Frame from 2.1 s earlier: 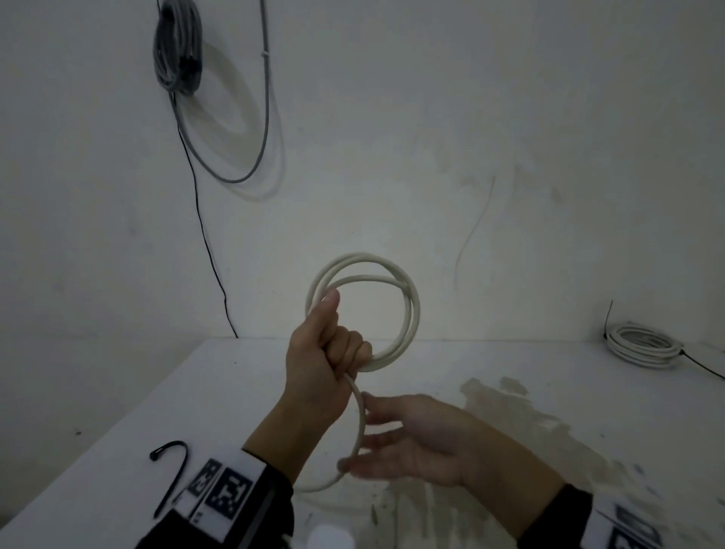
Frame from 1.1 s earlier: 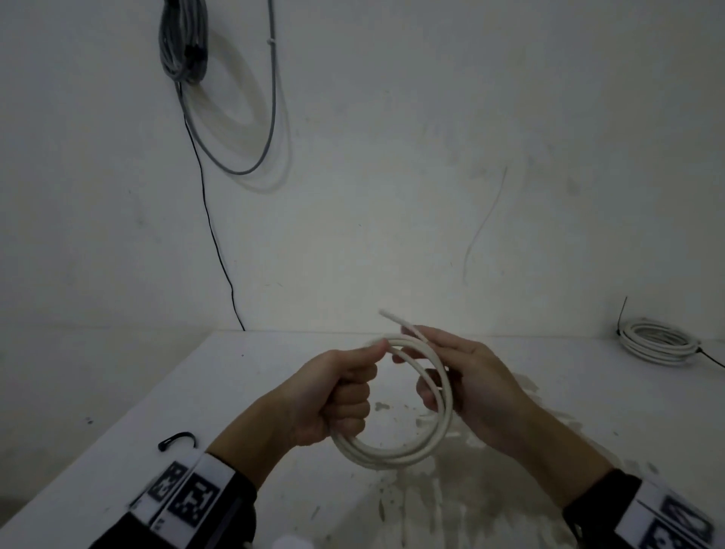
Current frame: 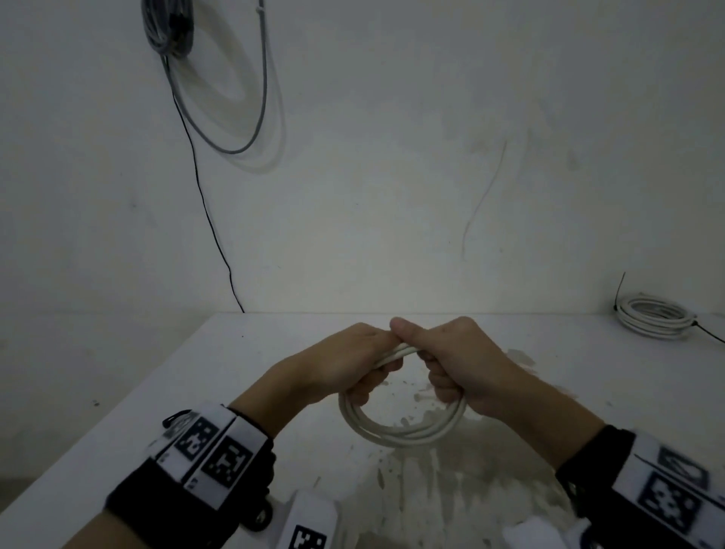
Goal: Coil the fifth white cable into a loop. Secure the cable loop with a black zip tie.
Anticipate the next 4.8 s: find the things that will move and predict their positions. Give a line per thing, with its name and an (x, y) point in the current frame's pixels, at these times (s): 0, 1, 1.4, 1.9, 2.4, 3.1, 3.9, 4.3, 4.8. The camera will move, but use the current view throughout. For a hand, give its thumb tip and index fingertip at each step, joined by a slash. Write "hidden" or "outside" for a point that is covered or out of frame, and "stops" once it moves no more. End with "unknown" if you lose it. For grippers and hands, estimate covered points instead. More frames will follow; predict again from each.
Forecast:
white coiled cable: (402, 395) (386, 424) (391, 440) (393, 398) (378, 423) (322, 409) (164, 509) (118, 531) (180, 466)
black zip tie: (178, 417) (178, 417) (178, 417) (178, 417) (178, 417) (178, 417) (178, 417) (203, 433) (203, 395)
left hand: (402, 328)/(387, 367) (383, 288)/(400, 358) (375, 285)/(407, 352) (379, 317)/(387, 355) (385, 347)/(378, 392) (306, 325)/(301, 370) (161, 459)/(160, 466) (134, 462)/(126, 476) (193, 408)/(180, 423)
right hand: (389, 322)/(431, 359) (366, 352)/(374, 390) (375, 369)/(381, 398) (395, 330)/(384, 359) (390, 360)/(376, 394) (316, 351)/(322, 347) (165, 449)/(188, 469) (181, 422)/(170, 409) (196, 376)/(195, 382)

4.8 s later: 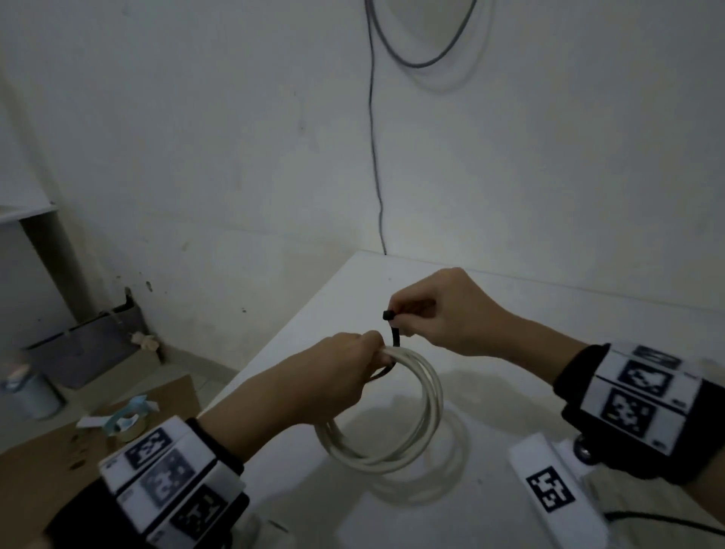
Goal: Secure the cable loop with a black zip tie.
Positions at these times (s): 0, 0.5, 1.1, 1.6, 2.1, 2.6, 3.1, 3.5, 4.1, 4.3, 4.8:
white coiled cable: (379, 410) (538, 422) (621, 432) (625, 407) (619, 396) (661, 506) (652, 486) (647, 485) (644, 486) (632, 486) (621, 464)
black zip tie: (395, 340) (670, 406) outside outside outside outside outside outside outside outside outside
left hand: (392, 353)/(376, 364) (549, 349)/(539, 358) (633, 346)/(600, 367) (630, 319)/(607, 347) (609, 322)/(583, 333) (653, 418)/(642, 456) (649, 417)/(655, 441) (633, 413)/(638, 445) (640, 408)/(660, 434) (632, 409)/(638, 428) (613, 398)/(611, 393)
right hand: (393, 319)/(393, 325) (546, 330)/(534, 323) (643, 337)/(640, 330) (694, 319)/(627, 325) (689, 322)/(639, 346) (669, 423)/(628, 424) (663, 426)/(628, 395) (645, 428)/(624, 412) (648, 401)/(639, 413) (641, 399)/(633, 407) (655, 384)/(646, 396)

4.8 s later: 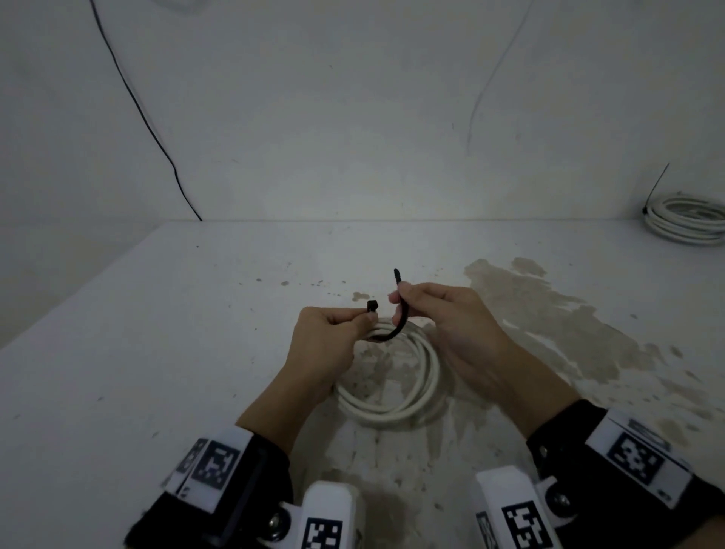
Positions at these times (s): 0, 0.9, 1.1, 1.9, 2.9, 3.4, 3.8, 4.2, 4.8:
white coiled cable: (386, 372) (392, 378) (392, 378) (394, 382) (400, 386) (399, 386) (403, 390) (407, 393) (416, 397)
black zip tie: (399, 327) (397, 344) (397, 343) (401, 342) (401, 329) (396, 312) (409, 307) (414, 307) (429, 308)
left hand: (373, 313)/(378, 309) (374, 311)/(375, 300) (375, 313)/(380, 303) (387, 311)/(387, 301) (393, 315)/(400, 302) (387, 311)/(397, 303) (394, 315)/(403, 302) (392, 311)/(415, 302) (413, 321)/(427, 337)
right hand: (398, 290)/(390, 303) (387, 317)/(388, 322) (385, 317)/(388, 322) (390, 312)/(385, 326) (398, 297)/(402, 306) (400, 283)/(397, 282) (406, 293)/(415, 295) (418, 287)/(420, 293) (433, 287)/(431, 289)

